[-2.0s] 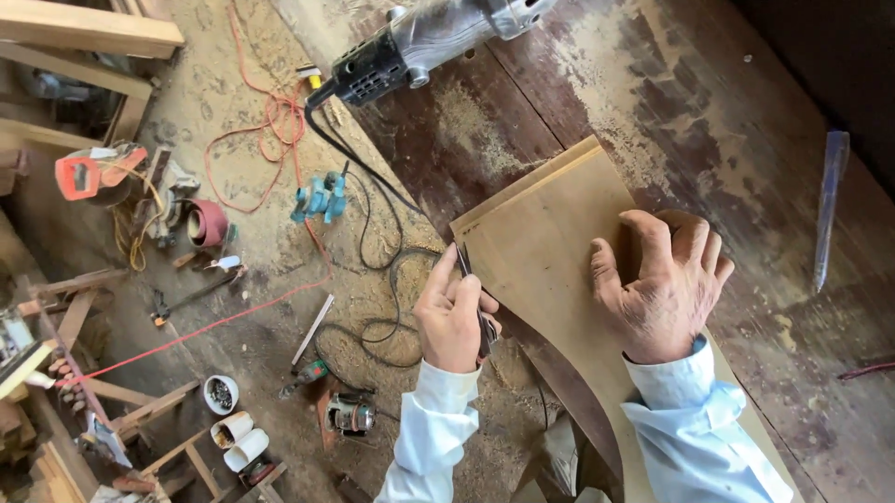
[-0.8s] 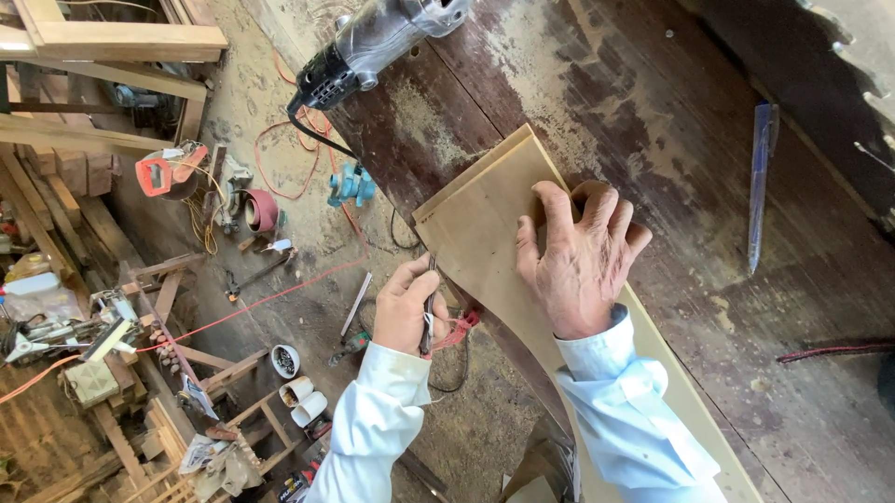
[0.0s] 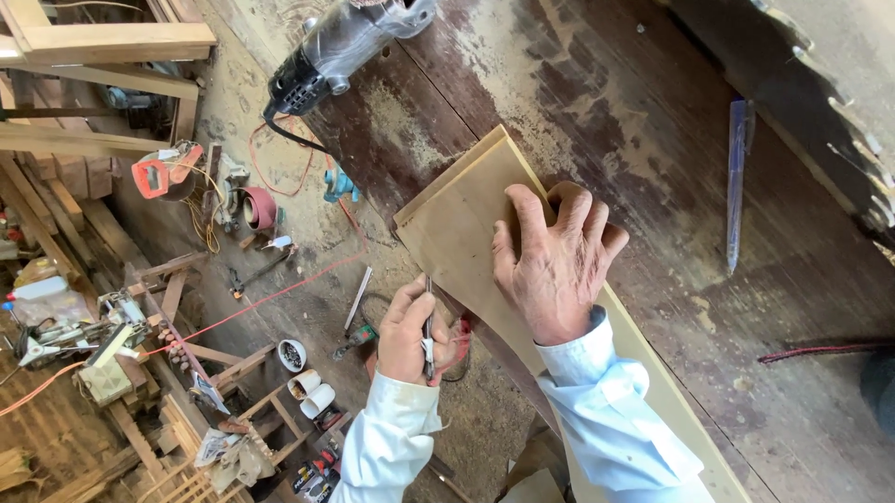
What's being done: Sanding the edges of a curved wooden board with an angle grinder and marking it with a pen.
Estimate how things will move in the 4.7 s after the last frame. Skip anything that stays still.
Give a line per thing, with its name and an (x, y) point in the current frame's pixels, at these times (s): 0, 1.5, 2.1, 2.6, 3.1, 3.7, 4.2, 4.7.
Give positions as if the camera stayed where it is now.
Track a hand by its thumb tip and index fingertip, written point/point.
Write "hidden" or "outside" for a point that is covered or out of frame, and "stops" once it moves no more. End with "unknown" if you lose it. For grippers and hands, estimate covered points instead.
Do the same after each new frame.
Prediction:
metal scribing compass with red cord: (428, 333) (447, 339) (433, 335) (460, 356) (534, 433) outside outside outside
left hand: (428, 297)/(430, 279) (447, 303)/(441, 289) (432, 297)/(429, 277) (464, 317)/(460, 300) (531, 379)/(531, 350) (570, 480)/(576, 458) outside/(583, 494) outside

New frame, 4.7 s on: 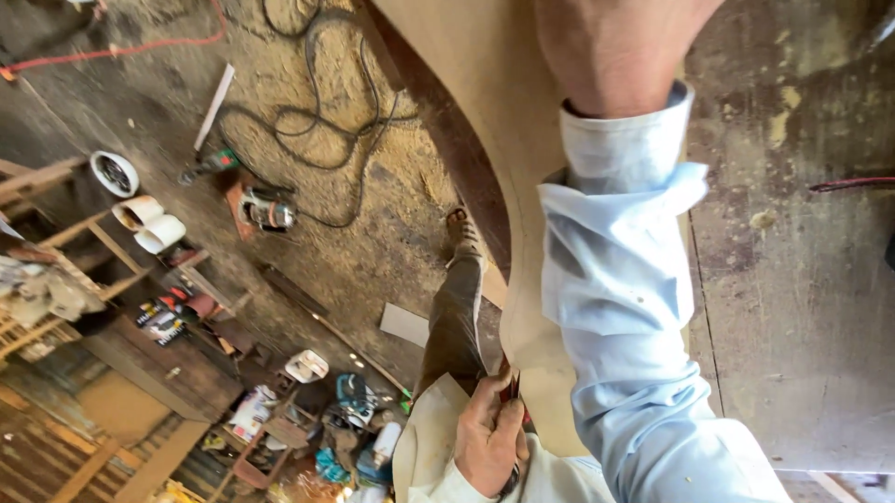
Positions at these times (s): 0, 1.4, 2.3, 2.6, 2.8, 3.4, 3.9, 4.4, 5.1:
metal scribing compass with red cord: (515, 405) (489, 405) (470, 300) (488, 302) (494, 310) (485, 261) (492, 224) (505, 335) (508, 340)
left hand: (514, 401)/(516, 370) (482, 414)/(490, 379) (457, 349)/(484, 359) (483, 351)/(503, 361) (490, 353)/(512, 362) (475, 328)/(491, 322) (497, 309)/(487, 295) (505, 400)/(531, 414) (508, 396)/(530, 398)
right hand: (530, 14)/outside outside (517, 391)/(610, 382) (518, 398)/(614, 391) (523, 399)/(617, 397) (523, 399)/(617, 398) (525, 397)/(618, 398) (573, 433)/(657, 433) (571, 428)/(654, 426)

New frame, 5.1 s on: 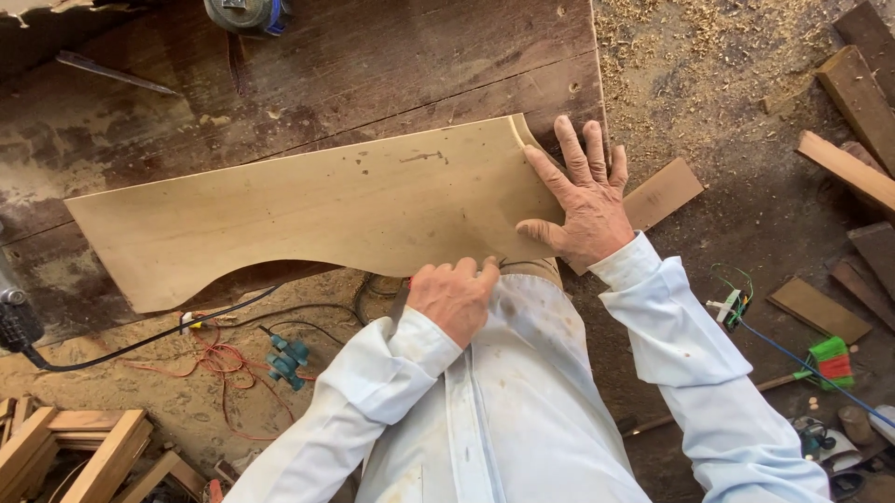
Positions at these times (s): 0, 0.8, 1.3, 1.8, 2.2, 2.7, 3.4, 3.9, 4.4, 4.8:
metal scribing compass with red cord: (461, 268) (229, 404) (248, 411) outside (45, 210) (50, 172) stops
blue ballpoint pen: (119, 75) (119, 75) (119, 75) (119, 75) (98, 66) (79, 73) (326, 311) (334, 281) (339, 271) (341, 269)
left hand: (475, 287)/(492, 265) (215, 408)/(208, 396) (218, 427)/(227, 419) outside outside (55, 227)/(27, 204) (201, 304)/(184, 253) (198, 203)/(190, 171) stops
right hand: (516, 234)/(528, 151) (514, 237)/(521, 152) (369, 284)/(323, 211) (329, 196)/(315, 148) (134, 87)/(106, 45) (116, 100)/(86, 80) (323, 288)/(332, 275) (313, 245)/(316, 246) (320, 234)/(322, 233) (323, 235)/(324, 233)

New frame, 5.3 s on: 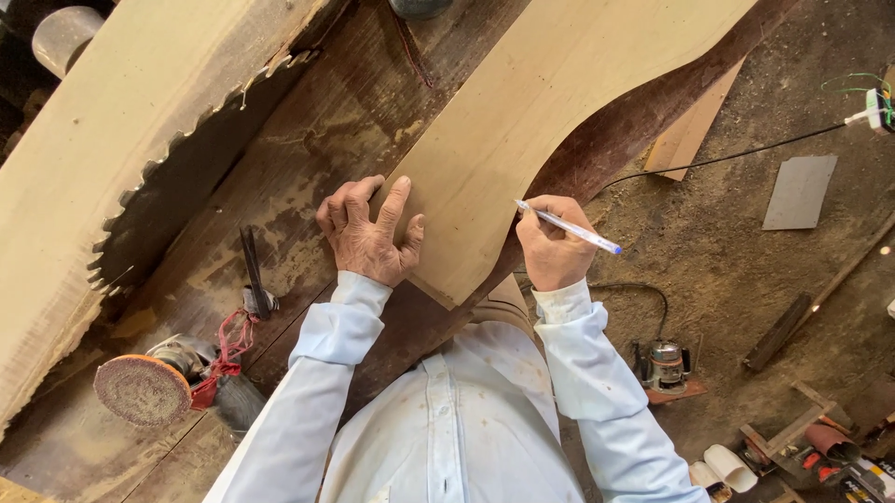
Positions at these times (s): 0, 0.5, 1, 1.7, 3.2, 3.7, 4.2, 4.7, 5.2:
blue ballpoint pen: (569, 226) (570, 227) (550, 265) (540, 285) (523, 313) (478, 350) (724, 130) (827, 35) (853, 2)
right hand: (530, 211)/(531, 205) (529, 211)/(528, 208) (515, 244)/(511, 240) (503, 267)/(500, 261) (489, 286)/(489, 283) (441, 333)/(442, 329) (696, 91)/(699, 88) (784, 0)/(787, 0) outside

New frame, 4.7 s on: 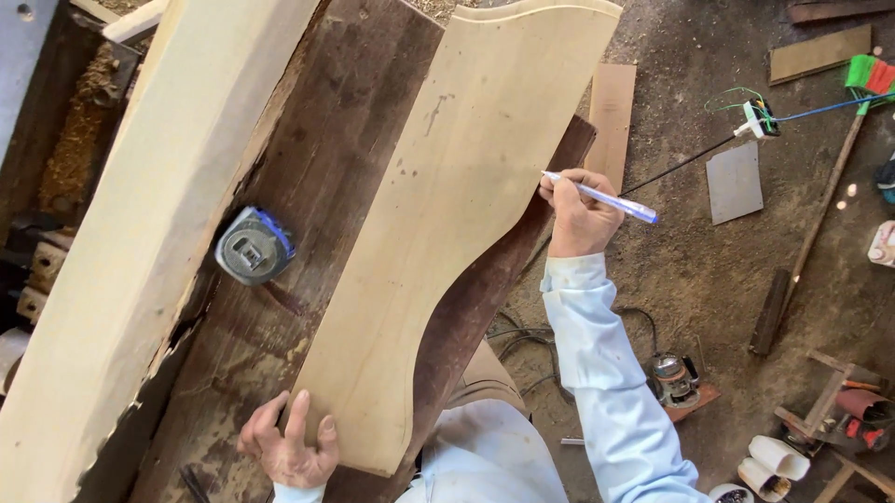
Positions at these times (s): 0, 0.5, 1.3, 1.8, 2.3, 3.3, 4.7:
blue ballpoint pen: (600, 197) (610, 166) (578, 226) (545, 266) (496, 305) (464, 354) (458, 388)
right hand: (558, 176)/(558, 178) (567, 154)/(566, 152) (536, 209)/(533, 207) (511, 245)/(505, 240) (466, 280)/(462, 278) (433, 332)/(427, 329) (428, 372)/(419, 372)

